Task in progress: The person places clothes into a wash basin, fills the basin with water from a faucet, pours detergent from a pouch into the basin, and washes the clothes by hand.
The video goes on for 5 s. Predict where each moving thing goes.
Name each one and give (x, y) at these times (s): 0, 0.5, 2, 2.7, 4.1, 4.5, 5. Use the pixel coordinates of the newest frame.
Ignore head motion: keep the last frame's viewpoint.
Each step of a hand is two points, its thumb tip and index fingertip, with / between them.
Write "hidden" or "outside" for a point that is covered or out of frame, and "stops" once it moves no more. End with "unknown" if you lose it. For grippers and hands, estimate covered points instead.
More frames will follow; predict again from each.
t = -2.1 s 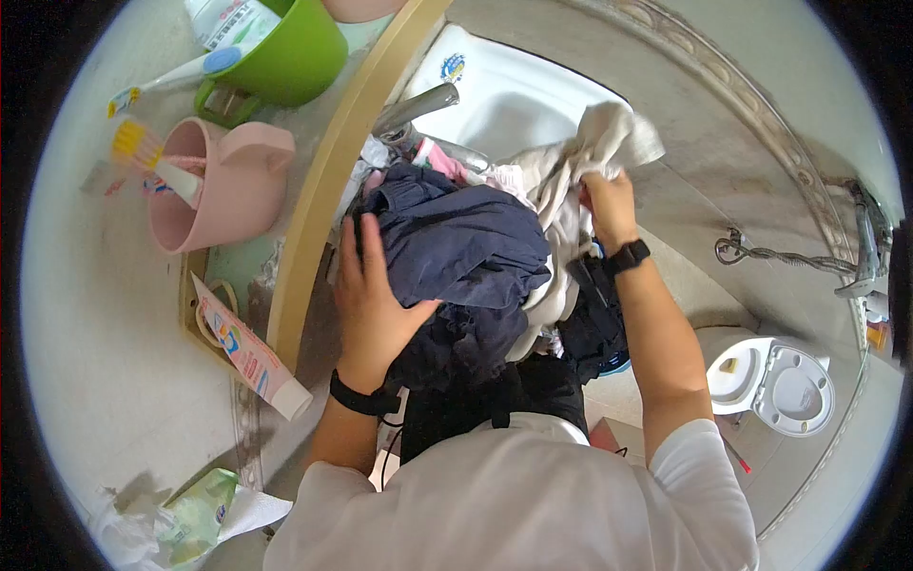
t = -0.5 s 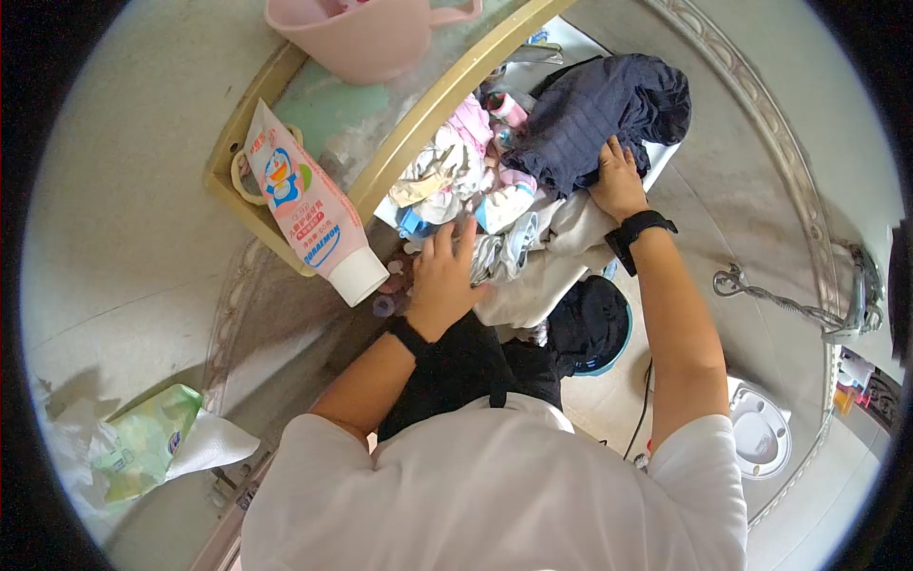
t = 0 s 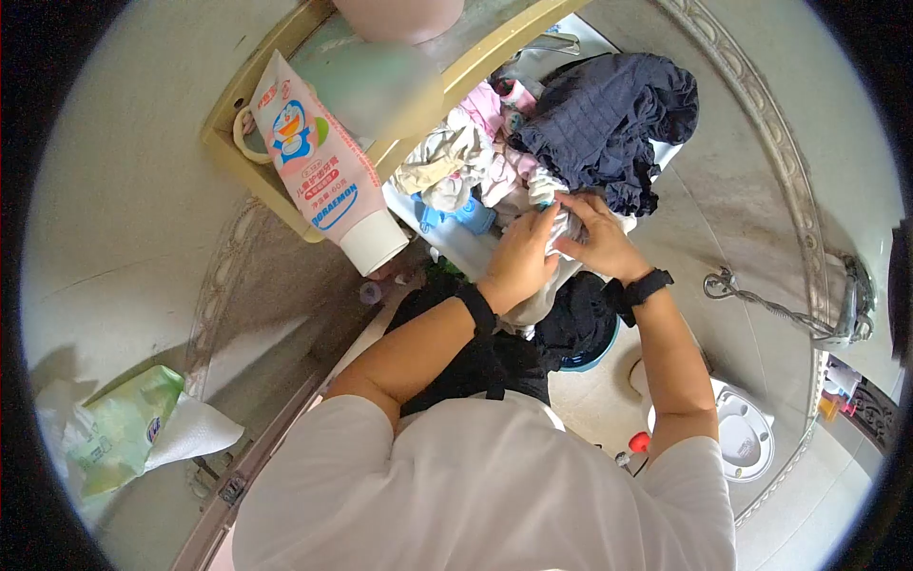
light blue garment with navy trim: hidden hidden (609, 269) (606, 260) (585, 382) (571, 404) (572, 382)
black garment: (576, 320) (576, 320) (574, 327) (559, 341) (559, 377) stops
small pale sock: hidden hidden (607, 231) (607, 231) (618, 343) (566, 214) (542, 216)
left hand: (552, 248)/(552, 201) (531, 273)/(550, 250) (592, 317)/(591, 314) (602, 251)/(606, 241) (615, 359)/(622, 351) (568, 269)/(574, 234) (568, 381)/(575, 381)
right hand: (564, 239)/(559, 192) (583, 233)/(580, 208) (580, 335)/(584, 329) (574, 330)/(574, 329) (600, 368)/(612, 360) (596, 382)/(609, 376) (577, 362)/(593, 365)

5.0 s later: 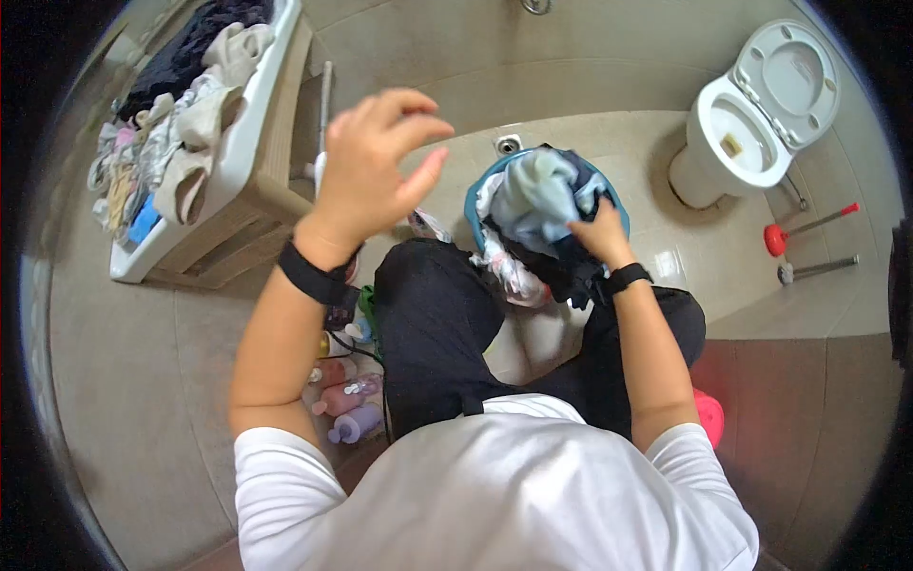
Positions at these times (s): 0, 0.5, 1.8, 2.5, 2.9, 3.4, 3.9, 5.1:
light blue garment with navy trim: (542, 197) (546, 107) stops
white garment with orange patch: (511, 271) (522, 281) (559, 242) (549, 134) stops
blue plastic wash basin: (546, 221) (546, 221) (546, 221) (550, 220) (549, 219) (552, 176) (544, 158) (544, 158)
black garment: (571, 268) (576, 259) (572, 156) stops
red plastic stool: (708, 418) (708, 418) (708, 418) (708, 418) (708, 418) (708, 418) (708, 418) (482, 429)
left hand: (441, 149)/(441, 128) (508, 273)/(489, 236) (571, 212)/(572, 219) (507, 218)/(495, 215) (540, 266)/(534, 273) (542, 210)/(543, 217) (484, 132)/(450, 124) (562, 165)/(557, 129)
right hand: (573, 217)/(597, 197) (557, 274)/(572, 281) (550, 234)/(547, 229) (593, 236)/(612, 229) (613, 218)/(633, 204) (630, 198)/(642, 185) (676, 211)/(694, 189) (517, 370)/(523, 370)

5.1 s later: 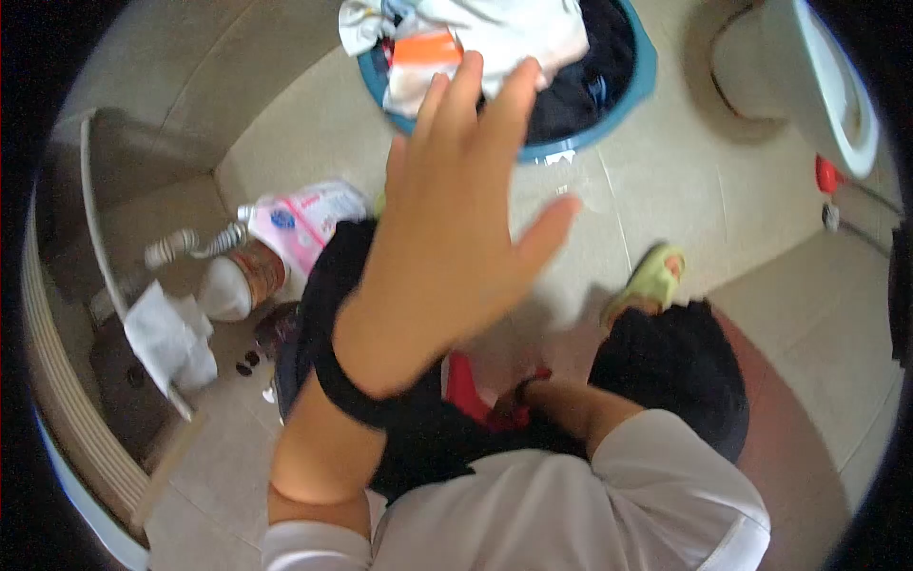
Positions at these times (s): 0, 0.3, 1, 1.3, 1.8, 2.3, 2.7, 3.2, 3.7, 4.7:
white garment with orange patch: (478, 36) (478, 36) (478, 36) (478, 36) (478, 36) (491, 26) (474, 21) (454, 16) hidden hidden
red plastic stool: (478, 397) (506, 382) (533, 303) (559, 294) stops
left hand: (549, 198)/(524, 71) (545, 8)/outside unknown
right hand: (502, 359)/(511, 350) (510, 353)/(516, 347) (528, 280)/(528, 276) (571, 31)/(571, 23) unknown

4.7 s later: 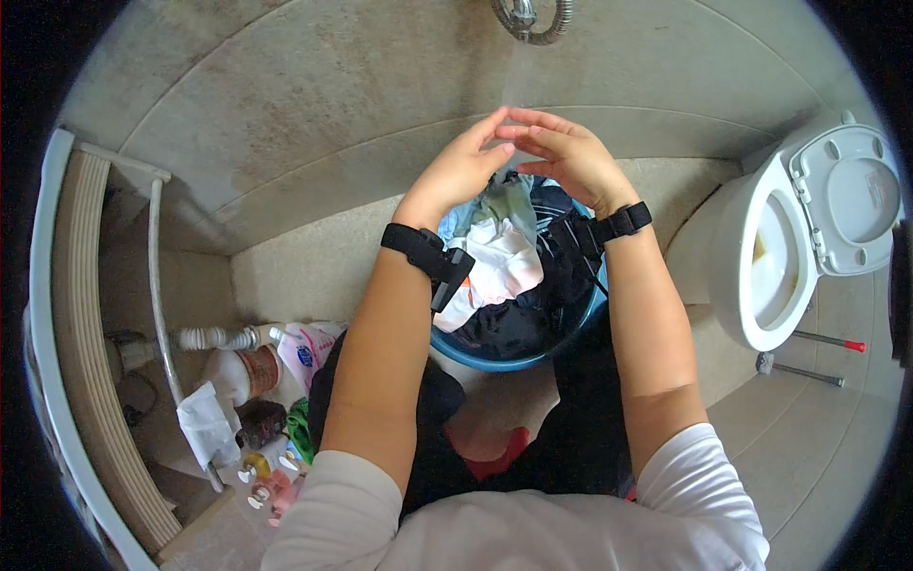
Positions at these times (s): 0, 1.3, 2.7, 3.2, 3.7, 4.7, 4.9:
left hand: (512, 145)/(506, 111) (482, 147)/(476, 139) (486, 104)/(493, 91) (486, 110)/(493, 102) (485, 112)/(495, 102) (492, 115)/(498, 103) (492, 116)/(500, 102)
right hand: (532, 123)/(512, 113) (546, 101)/(526, 94) (531, 97)/(512, 91) (529, 101)/(506, 98) (524, 107)/(505, 101) stops

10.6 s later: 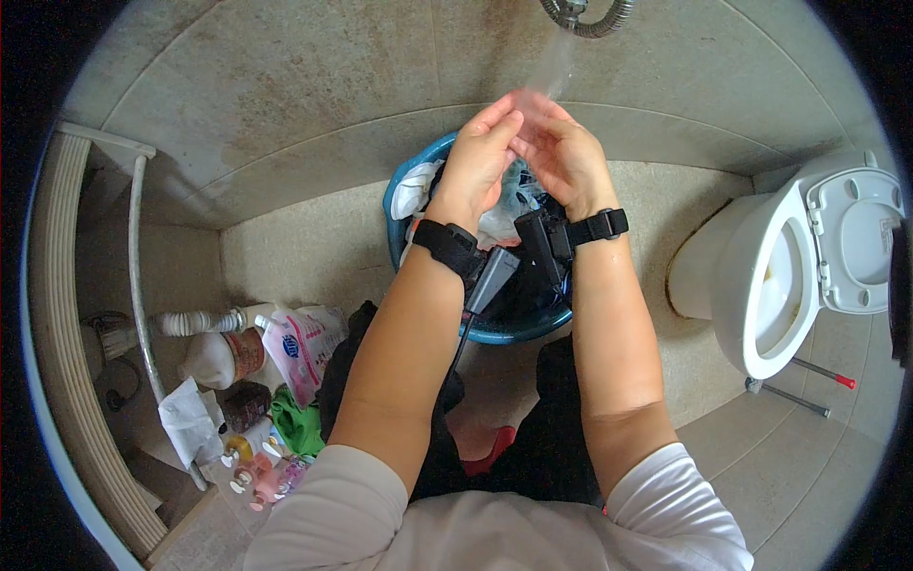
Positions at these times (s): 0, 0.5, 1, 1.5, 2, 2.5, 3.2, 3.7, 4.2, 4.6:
left hand: (520, 110)/(519, 93) (522, 110)/(523, 94) (519, 110)/(521, 94) (524, 110)/(526, 97) (516, 107)/(522, 92) (509, 93)/(523, 86) (518, 98)/(520, 82) stops
right hand: (538, 110)/(524, 90) (536, 114)/(523, 90) (535, 113)/(523, 90) (543, 113)/(528, 92) (547, 112)/(527, 94) (564, 100)/(547, 91) (549, 98)/(526, 87) (546, 101)/(533, 93) stops

